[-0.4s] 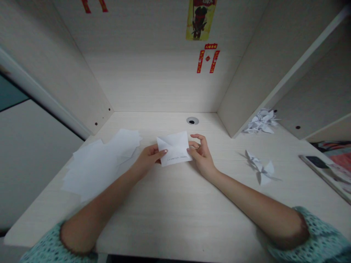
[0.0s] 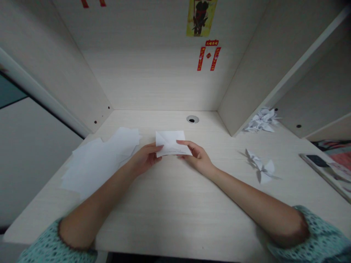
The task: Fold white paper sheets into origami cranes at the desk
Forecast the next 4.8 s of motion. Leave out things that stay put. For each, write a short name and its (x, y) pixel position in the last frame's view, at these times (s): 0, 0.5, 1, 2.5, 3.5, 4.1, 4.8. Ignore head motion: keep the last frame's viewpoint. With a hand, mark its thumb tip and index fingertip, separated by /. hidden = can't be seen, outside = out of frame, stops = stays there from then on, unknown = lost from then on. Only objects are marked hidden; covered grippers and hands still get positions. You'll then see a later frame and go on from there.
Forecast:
white paper square with creases: (171, 143) (177, 149) (179, 156) (176, 156) (176, 156) (175, 157) (174, 153)
left hand: (164, 148)/(166, 144) (166, 145)/(175, 148) (177, 158)/(177, 154) (174, 154)/(173, 147) (174, 155)/(172, 146) (175, 155)/(173, 147) (171, 150)/(166, 139)
right hand: (182, 155)/(178, 144) (183, 148)/(184, 147) (181, 152)/(186, 141) (181, 150)/(181, 155) (183, 149)/(181, 143) (183, 149)/(181, 143) (178, 153)/(181, 161)

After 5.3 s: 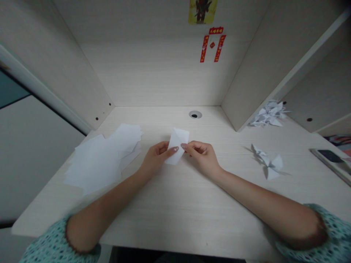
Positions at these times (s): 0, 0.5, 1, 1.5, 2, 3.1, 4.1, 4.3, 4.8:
white paper square with creases: (177, 146) (177, 149) (186, 160) (174, 149) (175, 154) (171, 159) (168, 158) (167, 156) (165, 147)
left hand: (178, 148)/(178, 143) (181, 155)/(179, 163) (185, 163)/(181, 169) (179, 153)/(180, 152) (174, 147)/(175, 147) (174, 148)/(176, 154) (174, 146)/(177, 149) (168, 141)/(171, 143) (165, 139)/(169, 141)
right hand: (183, 146)/(183, 153) (183, 145)/(186, 155) (198, 130)/(197, 132) (184, 142)/(184, 150) (180, 150)/(181, 156) (174, 157)/(181, 168) (172, 161)/(174, 173) (172, 163)/(175, 174) (179, 151)/(176, 150)

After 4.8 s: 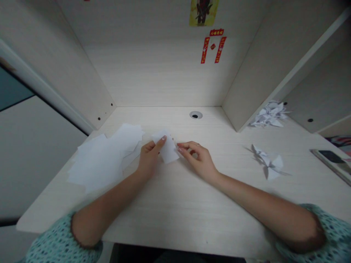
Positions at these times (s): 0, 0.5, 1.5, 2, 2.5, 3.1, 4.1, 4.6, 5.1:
white paper square with creases: (166, 146) (164, 149) (175, 145) (178, 142) (173, 143) (177, 141) (178, 142) (179, 152) (179, 152)
left hand: (166, 139)/(170, 141) (166, 138)/(170, 141) (175, 146)/(179, 142) (175, 147)/(172, 136) (178, 150)/(175, 142) (171, 143)/(172, 137) (170, 149)/(174, 141) (177, 149)/(177, 141) (176, 150)/(176, 141)
right hand: (180, 151)/(177, 149) (174, 159)/(174, 163) (176, 158)/(176, 140) (183, 150)/(178, 146) (181, 150)/(180, 152) (192, 138)/(190, 140) (187, 143)/(187, 145) (182, 150)/(187, 138) (184, 146)/(183, 138)

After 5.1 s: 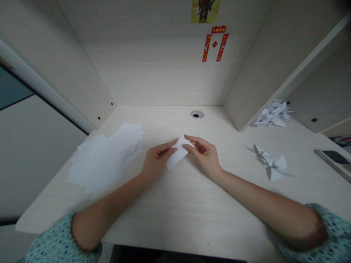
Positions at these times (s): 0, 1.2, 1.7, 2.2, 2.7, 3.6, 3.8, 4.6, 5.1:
left hand: (176, 149)/(176, 141) (176, 149)/(178, 142) (175, 149)/(174, 140) (174, 147)/(172, 139) (173, 146)/(169, 136) (180, 154)/(178, 159) (181, 154)/(177, 159) (179, 150)/(176, 140) (177, 148)/(176, 140)
right hand: (185, 146)/(184, 138) (186, 146)/(186, 137) (185, 145)/(188, 133) (179, 152)/(181, 159) (179, 152)/(185, 160) (203, 128)/(201, 134) (197, 132)/(193, 135) (193, 138)/(193, 147) (192, 138)/(191, 146)

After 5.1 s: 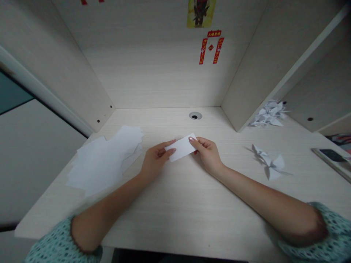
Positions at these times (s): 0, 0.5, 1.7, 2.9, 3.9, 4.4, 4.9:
white paper square with creases: (182, 148) (181, 157) (183, 153) (181, 156) (180, 159) (181, 152) (183, 139)
left hand: (176, 150)/(175, 141) (175, 153)/(171, 135) (179, 152)/(175, 159) (174, 148)/(175, 155) (173, 146)/(174, 150) (167, 143)/(168, 149) (177, 144)/(175, 150)
right hand: (191, 139)/(190, 148) (181, 153)/(177, 146) (184, 146)/(183, 141) (175, 158)/(176, 161) (175, 160)/(177, 164) (176, 156)/(177, 159) (182, 145)/(183, 144)

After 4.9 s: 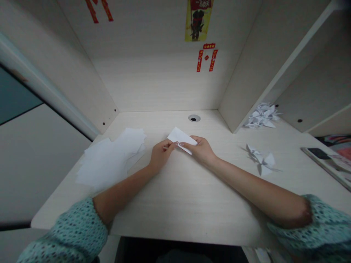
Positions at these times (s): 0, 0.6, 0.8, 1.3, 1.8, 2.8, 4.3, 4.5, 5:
white paper square with creases: (183, 140) (180, 137) (179, 136) (174, 134) (176, 137) (182, 139) (175, 142) stops
left hand: (177, 144)/(175, 150) (175, 141)/(174, 147) (173, 140)/(174, 147) (170, 138)/(172, 143) (172, 140)/(172, 146) (167, 138)/(171, 138) (177, 145)/(178, 147) (171, 140)/(174, 144) (171, 139)/(173, 140)
right hand: (181, 145)/(182, 144) (180, 146)/(183, 135) (181, 145)/(184, 137) (182, 143)/(186, 136) (189, 138)/(186, 135) (186, 140)/(183, 143) (182, 144)/(183, 147) (188, 138)/(188, 142) (189, 137)/(189, 139)

